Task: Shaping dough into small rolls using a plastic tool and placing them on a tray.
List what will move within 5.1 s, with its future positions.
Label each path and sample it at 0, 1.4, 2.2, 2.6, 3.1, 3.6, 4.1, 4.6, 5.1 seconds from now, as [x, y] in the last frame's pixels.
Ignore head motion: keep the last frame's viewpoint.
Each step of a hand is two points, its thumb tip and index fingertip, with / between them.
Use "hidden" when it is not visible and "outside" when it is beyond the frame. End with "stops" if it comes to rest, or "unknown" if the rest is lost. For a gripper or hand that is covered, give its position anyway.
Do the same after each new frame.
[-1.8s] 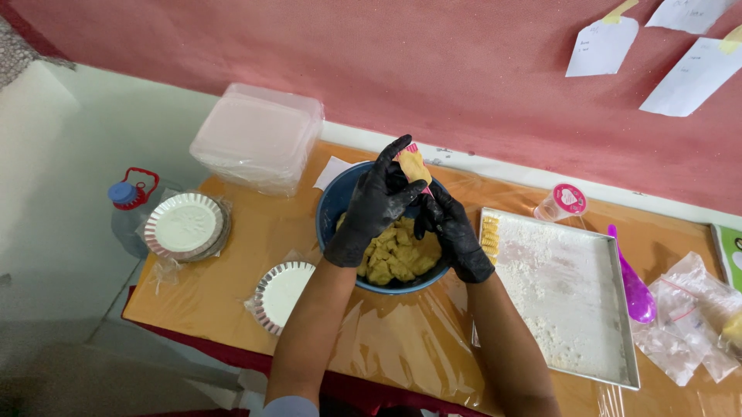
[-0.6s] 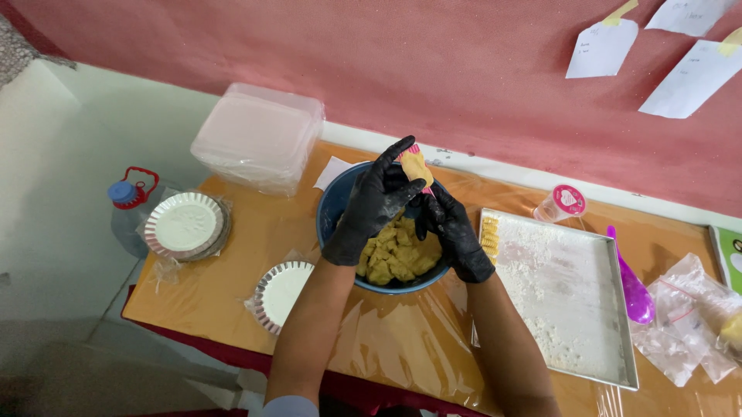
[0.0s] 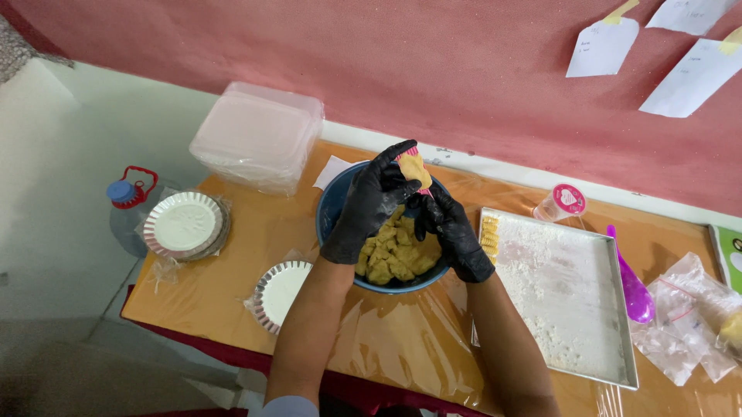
yellow dough piece for a ridged roll: [414, 170] [402, 173] [401, 178] stops
left hand: [421, 180]/[410, 137] [424, 181]/[408, 143] [418, 177]/[412, 151] [414, 174]/[404, 145] [412, 170]/[402, 147] [413, 168]/[404, 144] [405, 161]/[403, 151] [407, 162]/[404, 149] [403, 155]/[399, 151]
right hand: [424, 197]/[417, 179] [420, 201]/[412, 187] [417, 204]/[410, 193] [419, 202]/[410, 192] [419, 205]/[414, 191] [419, 204]/[411, 192] [418, 204]/[409, 199] [421, 203]/[411, 192] [420, 205]/[411, 192]

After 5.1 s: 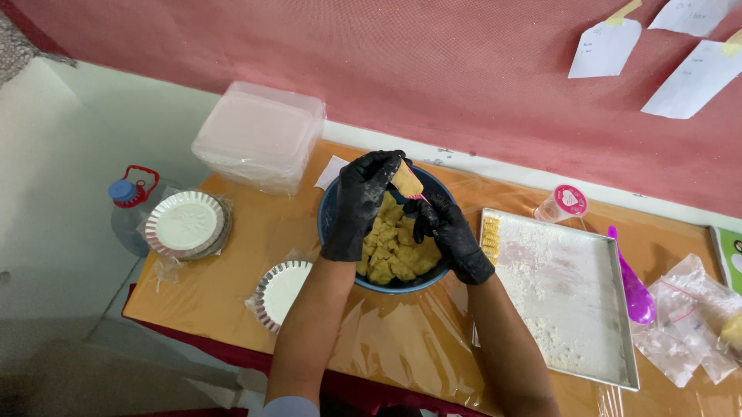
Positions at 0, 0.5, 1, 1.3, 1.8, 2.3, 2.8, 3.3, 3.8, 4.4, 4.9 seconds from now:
yellow dough piece for a ridged roll: [406, 180] [411, 174] [412, 171] stops
left hand: [405, 155]/[400, 151] [403, 158]/[400, 153] [411, 164]/[400, 150] [395, 153]/[395, 148] [422, 176]/[405, 145] [416, 171]/[408, 152] [408, 168]/[404, 145] [404, 159]/[404, 145] [418, 174]/[407, 144] [432, 180]/[411, 149] [431, 185]/[412, 150]
right hand: [421, 204]/[413, 191] [422, 202]/[416, 182] [421, 215]/[419, 183] [427, 200]/[416, 191] [421, 202]/[416, 176] [422, 219]/[424, 179] [428, 196]/[414, 191] [427, 197]/[417, 192] [427, 195]/[415, 182] [427, 196]/[416, 183] [428, 198]/[416, 188]

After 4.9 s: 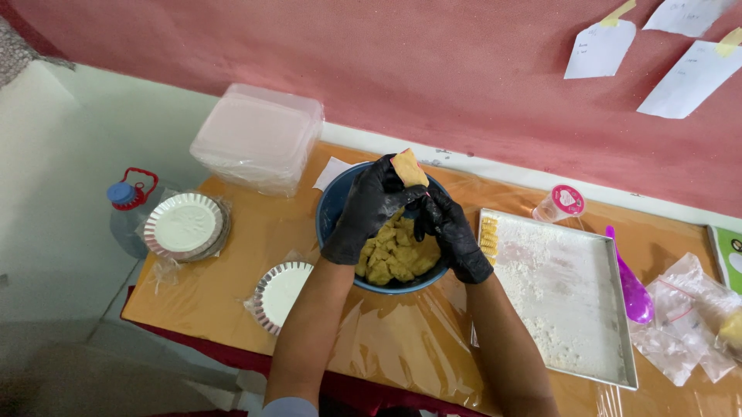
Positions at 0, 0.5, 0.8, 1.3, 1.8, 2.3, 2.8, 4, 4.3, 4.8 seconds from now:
yellow dough piece for a ridged roll: [408, 169] [405, 168] [401, 170] [401, 171] [401, 172] [399, 171] [395, 177] [398, 180] [412, 164] [410, 164]
left hand: [429, 187]/[410, 152] [425, 185]/[403, 145] [419, 182]/[397, 145] [421, 187]/[398, 147] [423, 186]/[398, 145] [418, 186]/[402, 153] [412, 183]/[402, 162] [407, 170]/[405, 151] [425, 181]/[399, 131] [427, 184]/[396, 131]
right hand: [426, 200]/[414, 190] [422, 201]/[411, 196] [414, 202]/[408, 188] [411, 201]/[402, 196] [415, 204]/[409, 188] [411, 205]/[406, 192] [412, 206]/[407, 195] [412, 213]/[408, 194] [424, 201]/[421, 180] [422, 202]/[419, 183]

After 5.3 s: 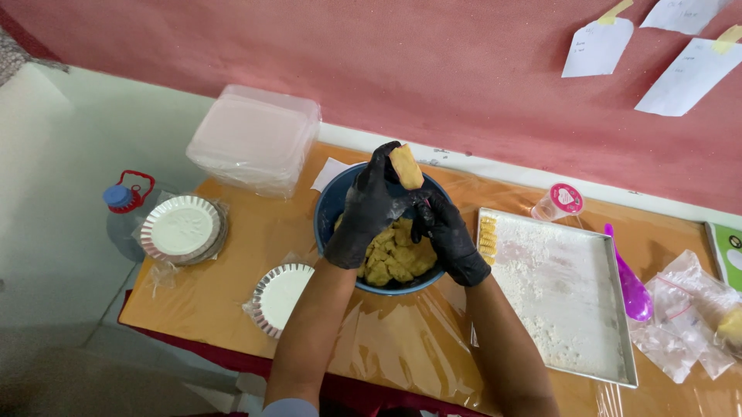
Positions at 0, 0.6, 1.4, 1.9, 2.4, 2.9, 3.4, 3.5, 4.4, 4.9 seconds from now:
left hand: [424, 191]/[395, 139] [419, 181]/[397, 142] [424, 190]/[399, 136] [422, 192]/[401, 137] [423, 193]/[402, 138] [420, 191]/[404, 139] [421, 190]/[401, 139] [417, 188]/[399, 144] [414, 176]/[400, 150] [406, 165]/[394, 145]

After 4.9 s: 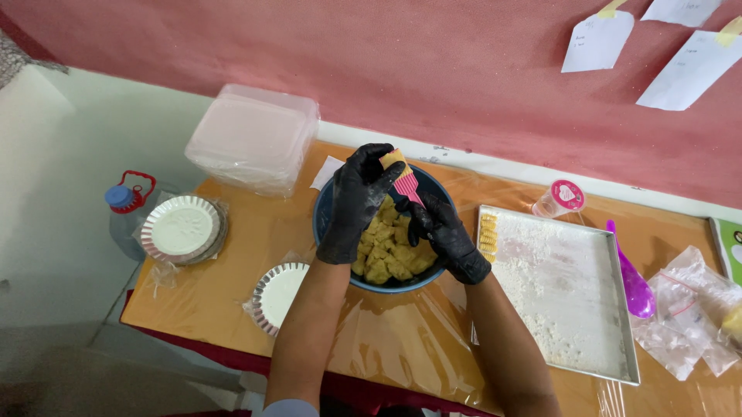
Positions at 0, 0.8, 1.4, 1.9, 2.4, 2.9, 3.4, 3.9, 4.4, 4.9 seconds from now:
pink ridged plastic paddle: [408, 188] [409, 189] [402, 186] [421, 174] [409, 176] [426, 207] [426, 208] [426, 203] [427, 195] [426, 187]
yellow dough piece for a ridged roll: [394, 162] [396, 162] [392, 162] [416, 147] [421, 154] [449, 199] [448, 201] [452, 203] [461, 195] [514, 218]
left hand: [403, 163]/[390, 143] [411, 175]/[386, 140] [391, 156]/[372, 134] [414, 169]/[404, 173] [404, 184]/[396, 174] [415, 205]/[413, 197] [413, 206]/[414, 198] [416, 201]/[414, 196] [413, 198]/[413, 191] [409, 187]/[409, 184]
right hand: [411, 207]/[405, 194] [413, 204]/[402, 198] [413, 208]/[405, 200] [419, 201]/[412, 195] [419, 231]/[422, 208] [435, 201]/[441, 182] [435, 204]/[439, 195] [450, 194]/[453, 185] [466, 185]/[464, 178] [527, 219]/[518, 213]

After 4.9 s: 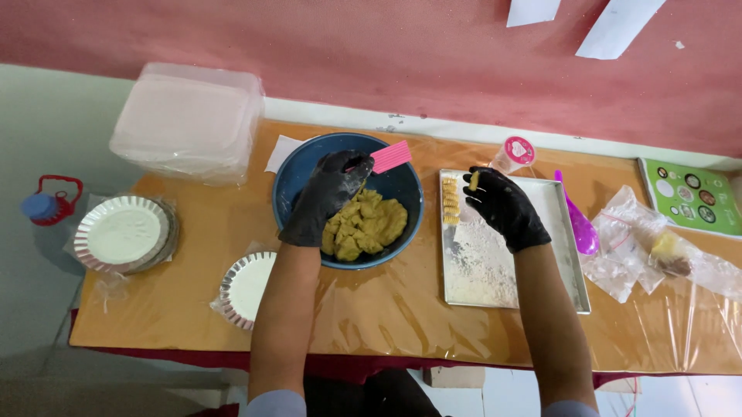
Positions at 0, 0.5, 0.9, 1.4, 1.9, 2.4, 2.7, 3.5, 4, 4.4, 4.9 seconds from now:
pink ridged plastic paddle: [386, 159] [387, 160] [388, 161] [388, 161] [387, 161] [384, 155] [367, 130] [354, 118] stops
yellow dough piece for a ridged roll: [474, 180] [458, 223] [450, 225] stops
left hand: [369, 161]/[369, 157] [368, 162]/[366, 157] [371, 162]/[370, 157] [368, 162]/[366, 158] [371, 163]/[366, 158] [368, 158]/[363, 153] [359, 143]/[350, 136] [345, 134]/[338, 127] stops
right hand: [486, 179]/[477, 174] [461, 230]/[459, 217] [454, 231]/[450, 222] [454, 231]/[454, 229] [459, 233]/[462, 226] [458, 230]/[460, 221] [437, 215]/[440, 203] [351, 221]/[349, 198] [346, 254]/[339, 225] [349, 252]/[340, 218] [355, 239]/[350, 212]

